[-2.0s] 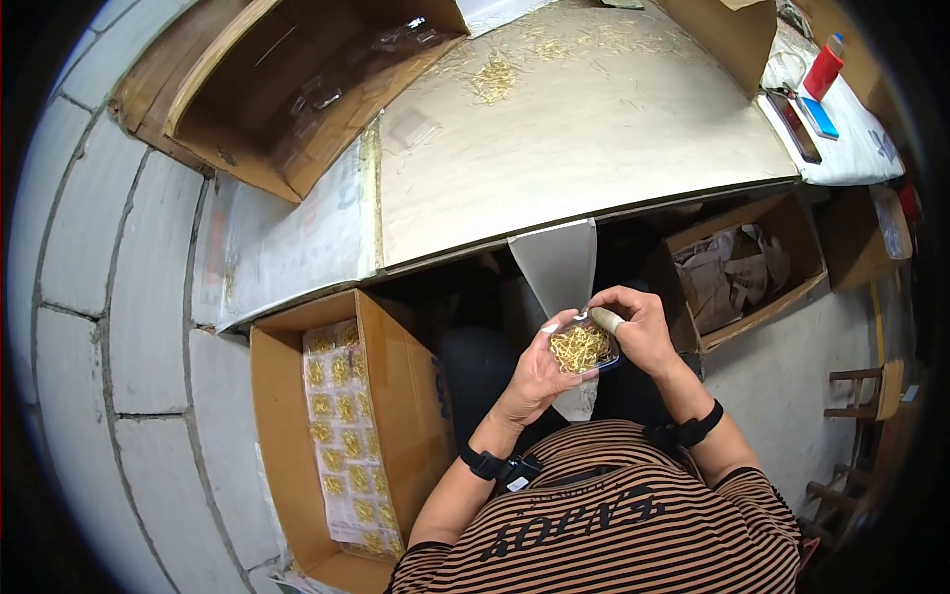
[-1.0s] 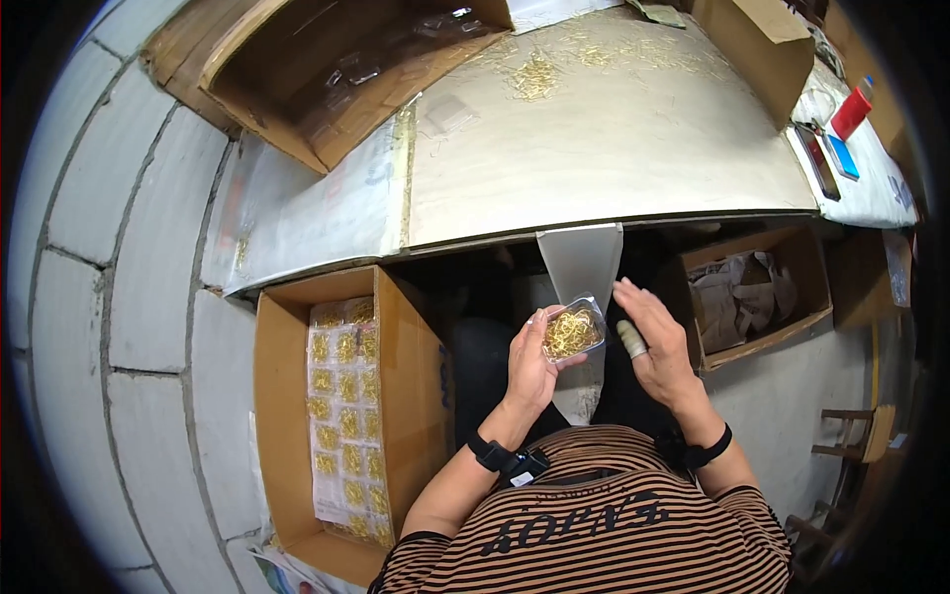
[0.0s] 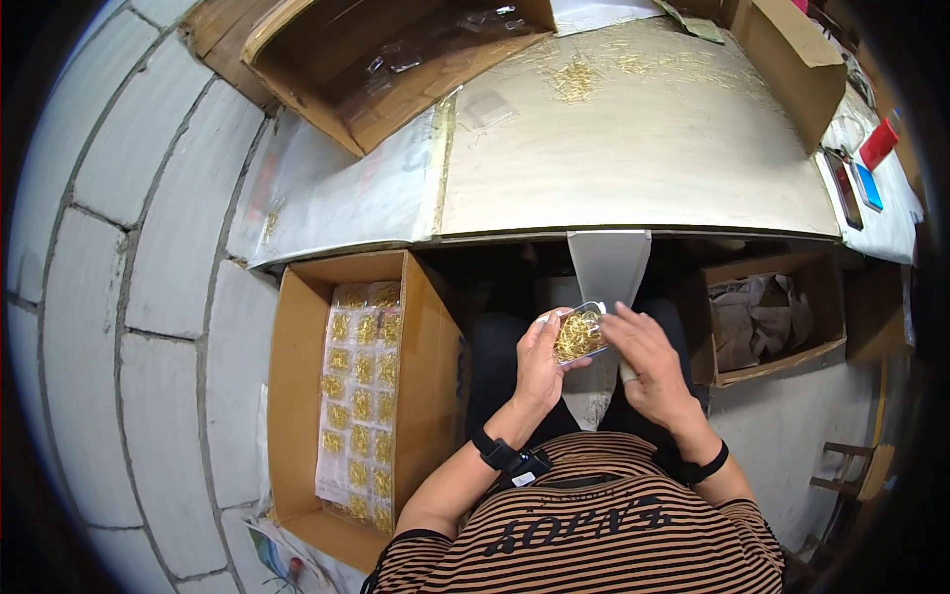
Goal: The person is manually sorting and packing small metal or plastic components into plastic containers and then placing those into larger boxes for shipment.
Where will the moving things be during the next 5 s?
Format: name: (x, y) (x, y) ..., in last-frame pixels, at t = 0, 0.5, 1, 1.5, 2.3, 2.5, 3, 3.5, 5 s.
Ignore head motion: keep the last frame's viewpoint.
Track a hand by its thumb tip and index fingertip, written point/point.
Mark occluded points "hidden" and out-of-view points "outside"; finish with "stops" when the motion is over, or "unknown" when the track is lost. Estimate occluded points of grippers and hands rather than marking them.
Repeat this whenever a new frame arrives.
clear plastic tray of brass pins: (579, 334) (363, 354) (330, 480) (340, 489) hidden hidden hidden hidden hidden
clear plastic tray: (490, 108) (490, 108) (490, 108) (490, 108) (490, 108) (490, 108) (488, 114) (517, 199) (519, 292)
pile of brass pins: (574, 80) (574, 80) (574, 80) (574, 80) (574, 80) (574, 80) (567, 90) (605, 149) (586, 182)
left hand: (552, 315)/(570, 311) (333, 349)/(347, 340) (314, 481)/(317, 477) (326, 494)/(328, 494) (333, 504)/(333, 509) (307, 419)/(307, 419) (510, 131)/(500, 108) (468, 176)/(510, 169) (506, 273)/(507, 257)
right hand: (632, 368)/(601, 331) (651, 343)/(620, 309) (606, 327)/(566, 308) (609, 334)/(571, 317) (595, 347)/(568, 325) (652, 216)/(634, 193) (562, 112)/(560, 93) (606, 179)/(596, 148) (568, 171)/(571, 145)

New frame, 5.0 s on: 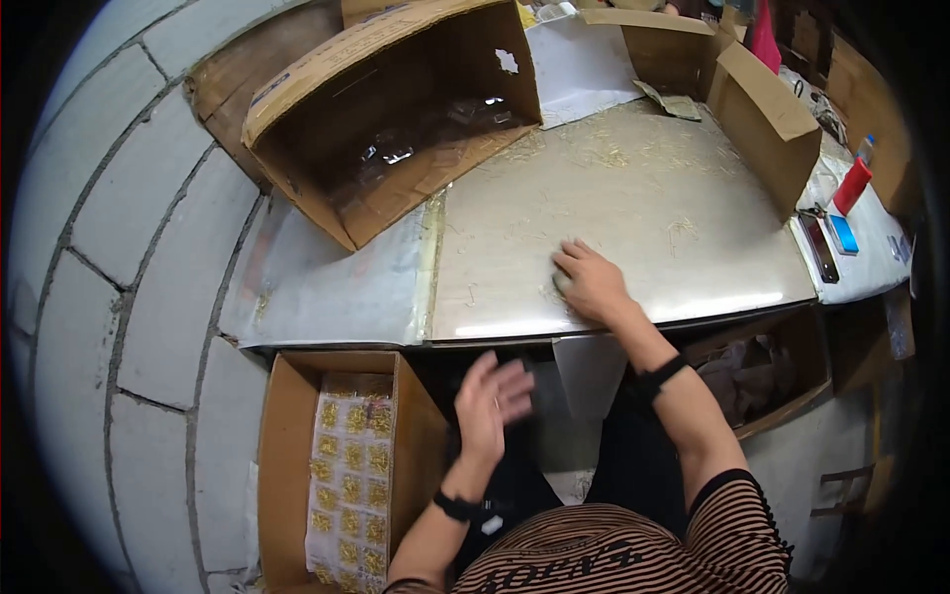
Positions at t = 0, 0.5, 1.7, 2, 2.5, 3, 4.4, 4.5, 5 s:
clear plastic tray: (508, 392) (581, 440) (570, 452) (562, 439) (562, 438) (555, 453) (560, 445) (569, 443) (584, 432)
pile of brass pins: (572, 282) (565, 353) (568, 455) (555, 444) (557, 445) hidden (558, 445) (568, 443) (584, 433)
left hand: (496, 376)/(495, 358) (569, 402)/(592, 404) (558, 432)/(571, 431) (544, 410)/(564, 416) (539, 409)/(566, 411) (543, 422)/(558, 419) (542, 423)/(560, 428) (551, 421)/(568, 425) (567, 405)/(582, 406)
right hand: (554, 272)/(557, 244) (578, 348)/(575, 315) (607, 444)/(599, 421) (571, 459)/(562, 424) (579, 459)/(567, 425) (568, 455)/(549, 424) (582, 269)/(587, 236) (546, 303)/(533, 276) (579, 354)/(567, 325)

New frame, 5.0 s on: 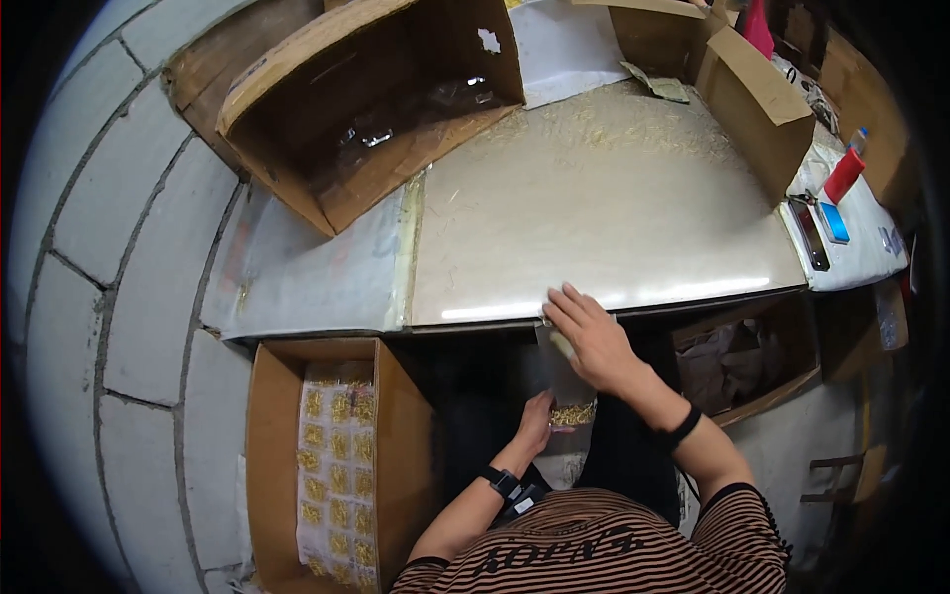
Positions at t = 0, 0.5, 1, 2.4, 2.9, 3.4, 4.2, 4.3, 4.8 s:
clear plastic tray: (570, 414) (557, 431) (554, 428) (549, 421) (526, 411) (507, 412) (450, 443) (454, 442) (404, 457)
pile of brass pins: (570, 416) (555, 431) (544, 432) (545, 427) (525, 411) (506, 413) (449, 444) (453, 442) (401, 459)
left hand: (553, 387)/(568, 389) (536, 403)/(558, 408) (532, 403)/(554, 407) (537, 399)/(543, 392) (488, 395)/(518, 390) (470, 403)/(489, 394) (413, 433)/(438, 423) (417, 431)/(442, 420) (365, 453)/(386, 441)
right hand: (563, 337)/(551, 306) (621, 431)/(608, 415) (568, 454)/(548, 423) (563, 448)/(557, 409) (589, 406)/(582, 386) (532, 395)/(540, 400) (473, 438)/(490, 436) (475, 428)/(488, 434) (472, 440)/(455, 418)

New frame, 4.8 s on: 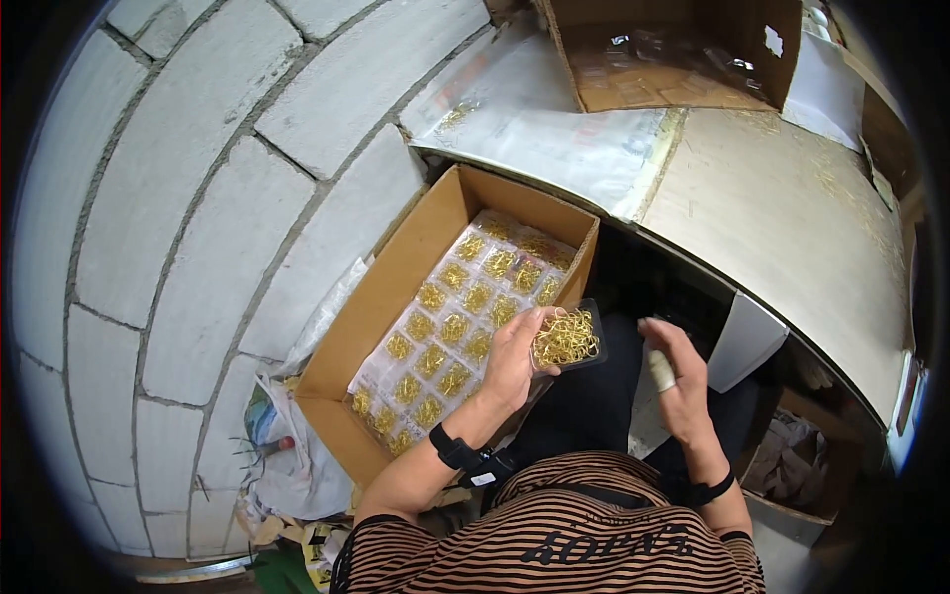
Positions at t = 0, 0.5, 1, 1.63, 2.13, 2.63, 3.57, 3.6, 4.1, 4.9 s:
clear plastic tray: (568, 337) (595, 346) (425, 308) (364, 402) hidden hidden hidden hidden hidden hidden
clear plastic tray: hidden hidden hidden hidden hidden hidden (717, 192) (714, 197) (657, 393) (683, 399)
pile of brass pins: (566, 337) (584, 351) (425, 308) (364, 402) hidden hidden hidden hidden hidden hidden
pile of brass pins: hidden hidden hidden hidden hidden (843, 182) (801, 244) (800, 249) (788, 266) (688, 395)
left hand: (536, 312)/(559, 312) (569, 312)/(590, 315) (398, 309)/(405, 304) (360, 388)/(363, 389) (375, 323)/(376, 322) (647, 123)/(635, 100) (695, 153)/(720, 173) (693, 160)/(718, 179) (665, 370)/(672, 375) (680, 366)/(691, 383)
right hand: (650, 355)/(649, 325) (602, 384)/(591, 330) (706, 357)/(709, 316) (725, 387)/(714, 346) (696, 393)/(692, 359) (841, 226)/(847, 217) (772, 264)/(783, 233) (773, 268)/(783, 236) (751, 307)/(772, 279) (736, 434)/(740, 401)

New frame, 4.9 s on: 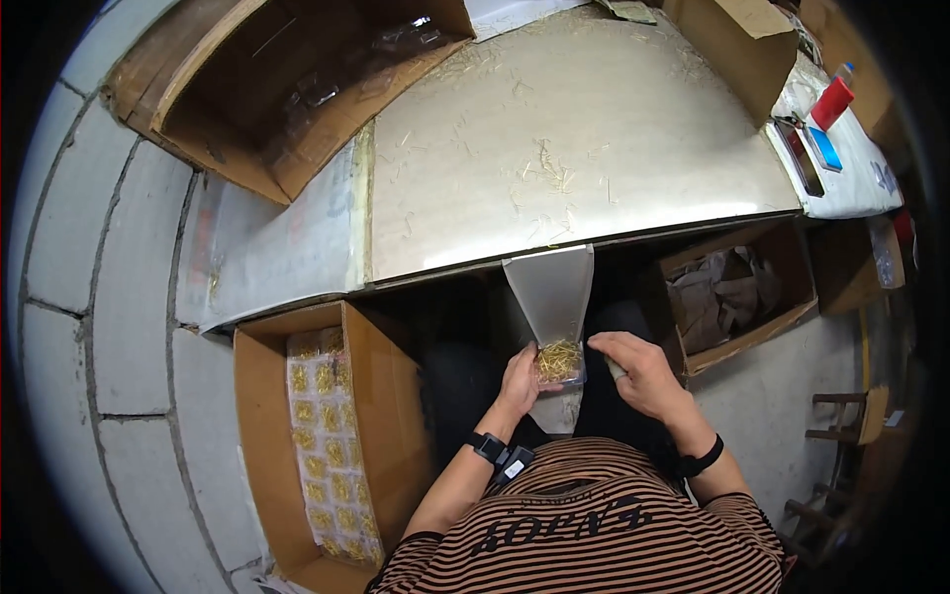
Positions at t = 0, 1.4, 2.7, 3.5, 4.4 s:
clear plastic tray: (560, 362) (537, 379) (554, 381) (517, 388) (548, 379)
pile of brass pins: (558, 359) (531, 382) (552, 385) (515, 389) (546, 379)
left hand: (532, 340)/(558, 342) (514, 345)/(536, 343) (536, 359)/(551, 352) (506, 373)/(516, 371) (526, 351)/(549, 361)
right hand: (622, 367)/(597, 342) (556, 395)/(535, 366) (565, 374)/(554, 326) (551, 232)/(556, 188) (600, 385)/(586, 359)

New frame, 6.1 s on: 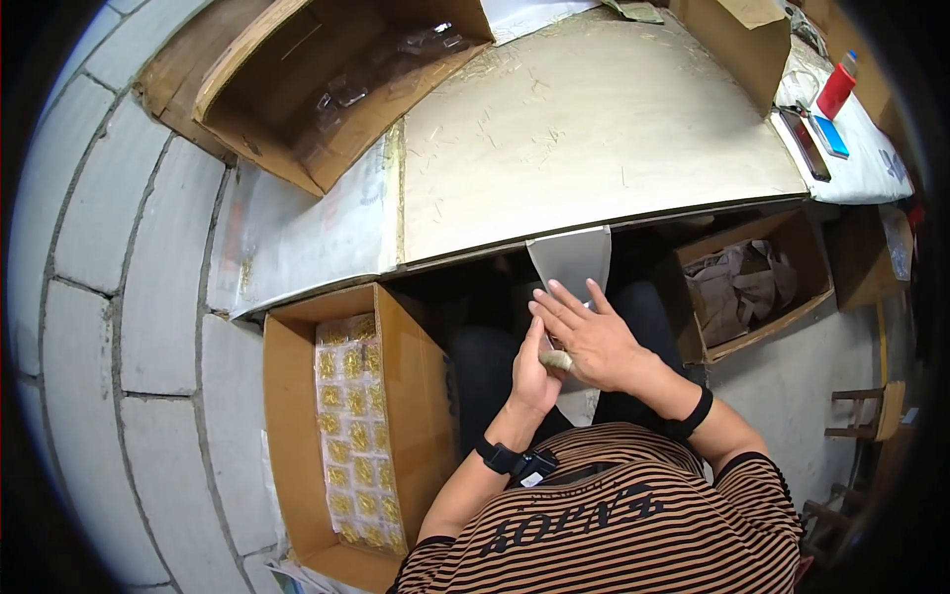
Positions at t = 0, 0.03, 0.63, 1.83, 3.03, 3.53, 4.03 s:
clear plastic tray: (555, 353) (557, 353) (547, 325) (334, 239) stops
clear plastic tray: hidden hidden hidden (430, 90) (454, 232) (474, 191) (522, 168)
pile of brass pins: hidden hidden (544, 325) (334, 239) stops
pile of brass pins: hidden hidden hidden (503, 72) (570, 153) (570, 153) (557, 154)
left hand: (530, 320)/(559, 312) (529, 320)/(557, 311) (500, 303)/(536, 297) (454, 93)/(437, 77) (423, 218)/(438, 209) (462, 168)/(472, 168) (509, 146)/(526, 146)
right hand: (554, 351)/(543, 300) (554, 352)/(543, 301) (570, 294)/(563, 247) (507, 102)/(498, 82) (523, 117)/(513, 113) (486, 103)/(467, 92) (590, 147)/(572, 122)

